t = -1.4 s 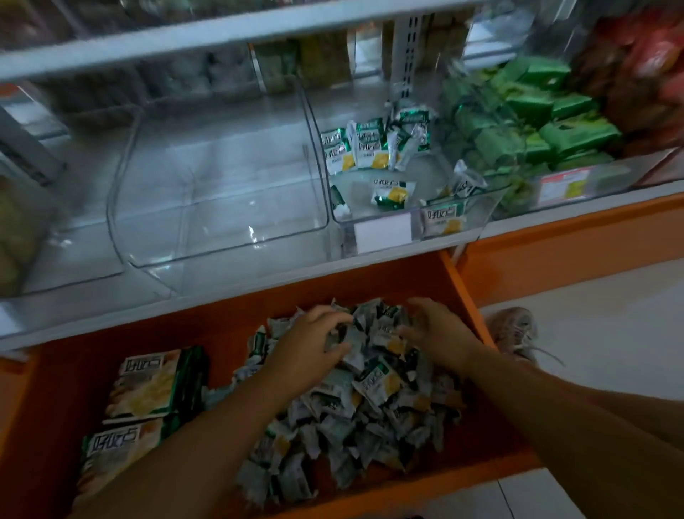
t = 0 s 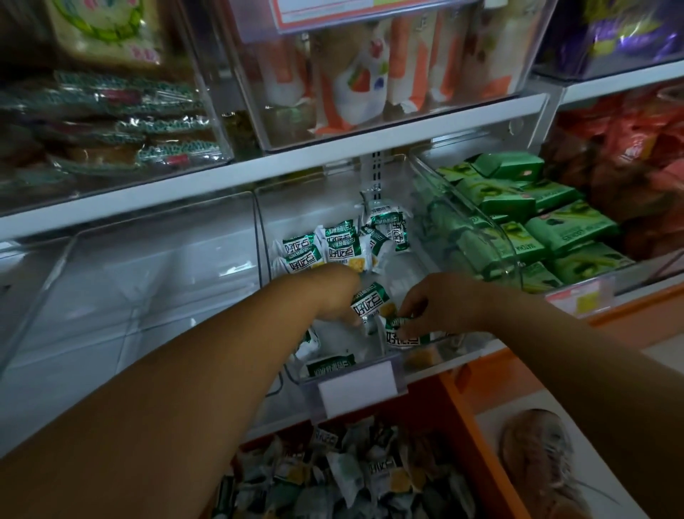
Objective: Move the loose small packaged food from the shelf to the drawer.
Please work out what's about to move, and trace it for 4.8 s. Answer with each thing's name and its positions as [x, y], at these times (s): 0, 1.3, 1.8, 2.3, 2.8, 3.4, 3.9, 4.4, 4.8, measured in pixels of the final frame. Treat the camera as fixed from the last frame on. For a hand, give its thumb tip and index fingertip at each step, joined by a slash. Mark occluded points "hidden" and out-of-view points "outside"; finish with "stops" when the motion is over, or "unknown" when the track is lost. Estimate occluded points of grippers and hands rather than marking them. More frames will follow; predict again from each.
small green-white snack packet: [369, 302] outside outside hidden hidden hidden hidden hidden hidden
small green-white snack packet: [404, 333] [388, 513] outside hidden hidden hidden hidden hidden hidden
small green-white snack packet: [342, 245] [342, 245] [342, 245] [342, 245] [342, 245] [343, 246] [347, 245] [350, 210] [330, 383]
bunch of small green-white snack packets: [308, 344] [308, 344] [308, 344] [308, 344] [315, 338] [368, 296] [355, 304] [386, 273] [398, 479]
left hand: [357, 317]/[358, 284] outside outside/[327, 497] [291, 315]/[285, 264] [286, 316]/[286, 266] [337, 263]/[346, 224] [349, 263]/[344, 236] [348, 227]/[342, 203] [332, 425]/[333, 369]
right hand: [393, 333]/[397, 319] [389, 506]/[391, 479] [399, 463]/[390, 452] [323, 341]/[314, 301] [311, 358]/[308, 313] [377, 301]/[358, 252] [349, 307]/[352, 287] [374, 266]/[395, 250] [390, 470]/[407, 437]

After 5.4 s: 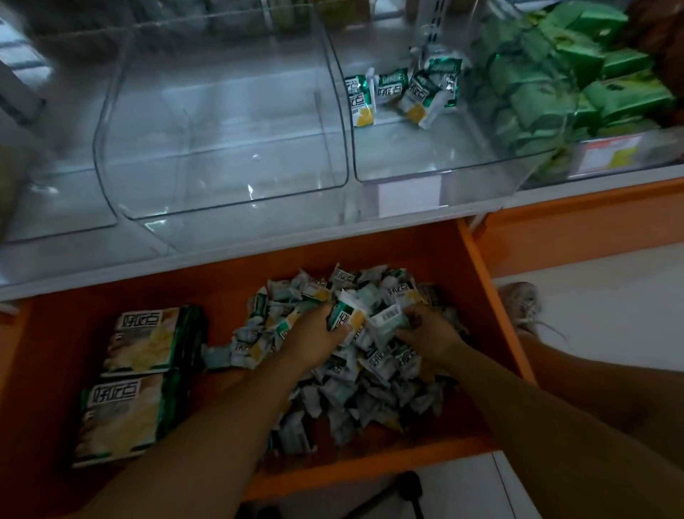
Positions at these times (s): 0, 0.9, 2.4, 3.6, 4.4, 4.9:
small green-white snack packet: [391, 86] [402, 71] [402, 67] [359, 328] hidden hidden
small green-white snack packet: [422, 102] [420, 98] [430, 79] [405, 306] hidden hidden
bunch of small green-white snack packets: [359, 101] [359, 101] [359, 101] [359, 101] [359, 101] [364, 119]
bunch of small green-white snack packets: [444, 77] [444, 77] [444, 77] [444, 77] [428, 81] [414, 95]
left hand: [352, 324]/[342, 311] [397, 103]/[403, 50] [395, 60]/[385, 59] [354, 330]/[347, 313] [386, 103]/[399, 63] [370, 126]/[373, 103]
right hand: [394, 332]/[402, 310] [430, 99]/[449, 45] [426, 98]/[439, 47] [397, 349]/[414, 292] [426, 101]/[424, 78] [412, 114]/[423, 77]

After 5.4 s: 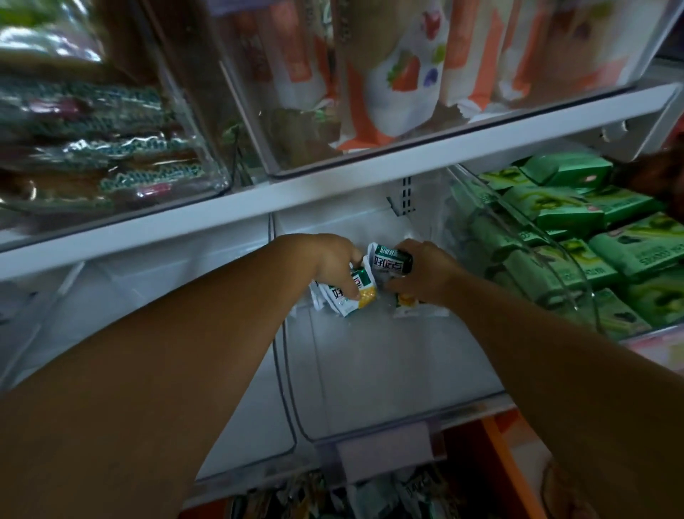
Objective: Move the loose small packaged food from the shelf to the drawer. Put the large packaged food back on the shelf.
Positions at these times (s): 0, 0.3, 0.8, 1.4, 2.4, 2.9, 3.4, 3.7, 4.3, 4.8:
bunch of small green-white snack packets: [349, 290] [368, 272] outside outside hidden hidden hidden hidden hidden hidden
bunch of small green-white snack packets: [393, 268] [413, 258] outside outside hidden hidden hidden hidden hidden hidden
large green walnut biscuit pack: outside outside outside outside outside outside outside outside outside [24, 337]
left hand: [361, 295]/[359, 273] [374, 285]/[367, 253] outside outside outside outside outside outside outside outside
right hand: [386, 286]/[391, 257] [401, 281]/[410, 246] outside/[378, 511] outside/[398, 516] outside outside outside outside outside [29, 330]/[36, 291]

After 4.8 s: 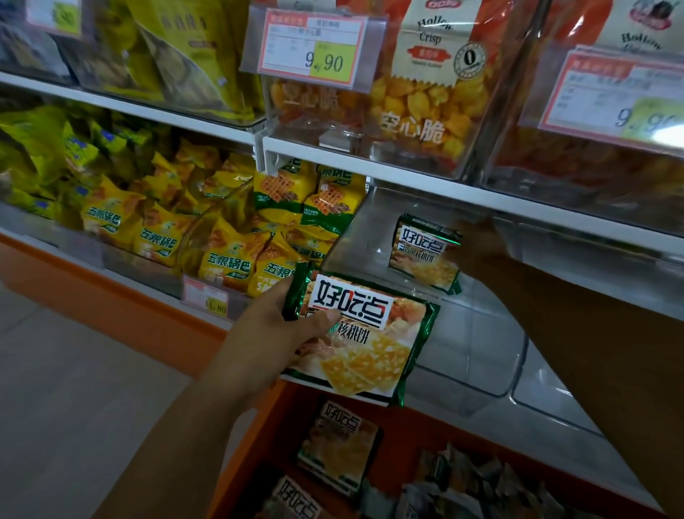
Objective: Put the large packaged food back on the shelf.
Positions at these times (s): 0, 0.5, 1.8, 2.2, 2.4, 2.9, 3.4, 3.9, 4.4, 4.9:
large green walnut biscuit pack: [426, 254] [417, 250] [426, 227] stops
large green walnut biscuit pack: [360, 336] [367, 336] [410, 262] [416, 255] stops
large green walnut biscuit pack: [339, 445] [339, 445] [339, 445] [339, 445] [339, 445] [336, 456] [395, 481] [472, 360] [404, 286] [414, 268]
large green walnut biscuit pack: [294, 503] [294, 503] [294, 503] [294, 503] [294, 503] outside outside [337, 423] [332, 371] [353, 358]
left hand: [335, 307]/[334, 290] [345, 313]/[340, 295] [338, 338]/[304, 277] unknown
right hand: [444, 253]/[450, 228] [421, 229]/[431, 228] [422, 255]/[443, 225] [369, 485]/[364, 454] [364, 467]/[372, 431] [334, 474]/[362, 434] [408, 495]/[418, 449] [495, 370]/[498, 319] [422, 280]/[428, 257] [384, 330]/[368, 299]

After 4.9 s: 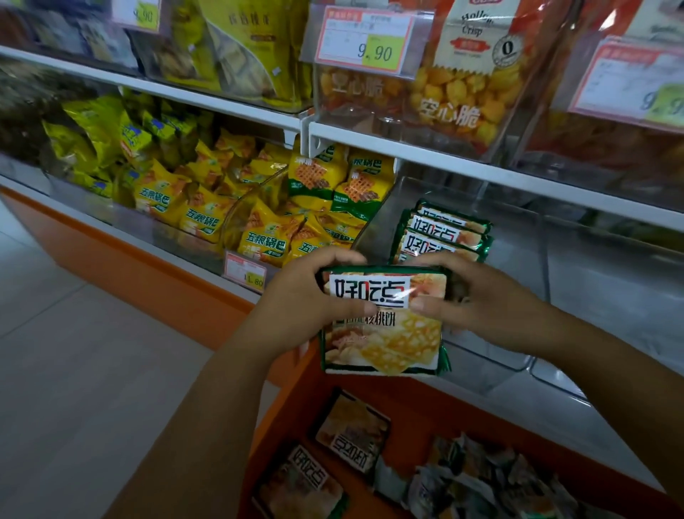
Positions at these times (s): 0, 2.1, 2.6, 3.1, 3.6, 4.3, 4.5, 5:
large green walnut biscuit pack: [385, 321] [429, 260] stops
large green walnut biscuit pack: [353, 431] [358, 440] [430, 444] [462, 400] [453, 294] [418, 300] [421, 278] [421, 278]
large green walnut biscuit pack: [300, 485] [317, 508] [357, 470] [417, 457] [399, 406] [365, 373] [382, 359] [428, 298]
left hand: [377, 304]/[367, 258] [312, 503]/[312, 465] [360, 465]/[357, 434] [425, 462]/[410, 397] [406, 406]/[391, 341] [362, 361]/[357, 325] [369, 339]/[368, 313] [381, 332]/[343, 259]
right hand: [414, 297]/[400, 270] [374, 454]/[387, 417] [437, 440]/[432, 396] [484, 396]/[484, 322] [502, 315]/[499, 274] [435, 286]/[446, 259] [415, 351]/[392, 305] [459, 291]/[448, 254]

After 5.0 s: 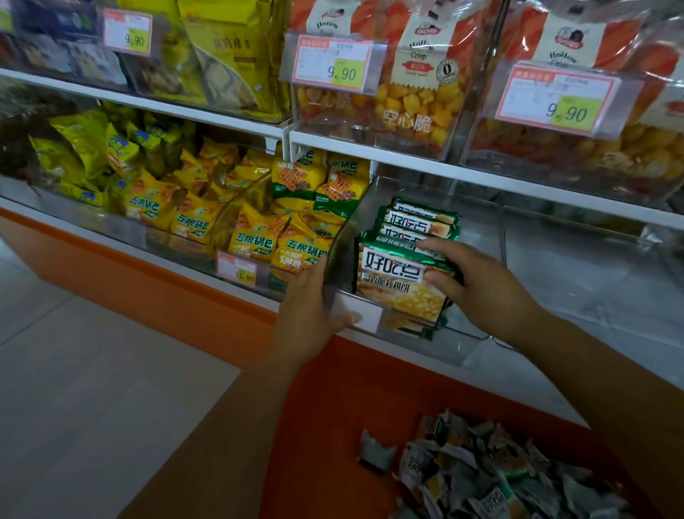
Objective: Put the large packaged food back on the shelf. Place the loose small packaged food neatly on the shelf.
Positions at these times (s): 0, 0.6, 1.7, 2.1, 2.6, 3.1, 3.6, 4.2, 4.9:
large green walnut biscuit pack: [403, 282] [393, 299] [364, 291] stops
small green-white snack packet: hidden hidden outside outside [597, 514] [623, 324] [506, 273] [501, 266] [509, 263]
small green-white snack packet: hidden hidden [527, 513] [495, 495] [544, 471] [530, 305] [479, 265] [490, 269] [542, 275]
left hand: [363, 315]/[326, 252] [357, 315]/[322, 251] [495, 497]/[495, 455] [505, 514]/[477, 481] [549, 490]/[539, 455] [528, 309]/[511, 289] [475, 265]/[471, 260] [485, 270]/[484, 264] [511, 311]/[502, 269]
right hand: [427, 272]/[417, 241] [405, 302]/[411, 268] [601, 503]/[583, 490] outside/[547, 504] [593, 516]/[607, 507] [605, 330]/[630, 315] [509, 275]/[518, 265] [508, 266]/[514, 251] [548, 277]/[560, 269]

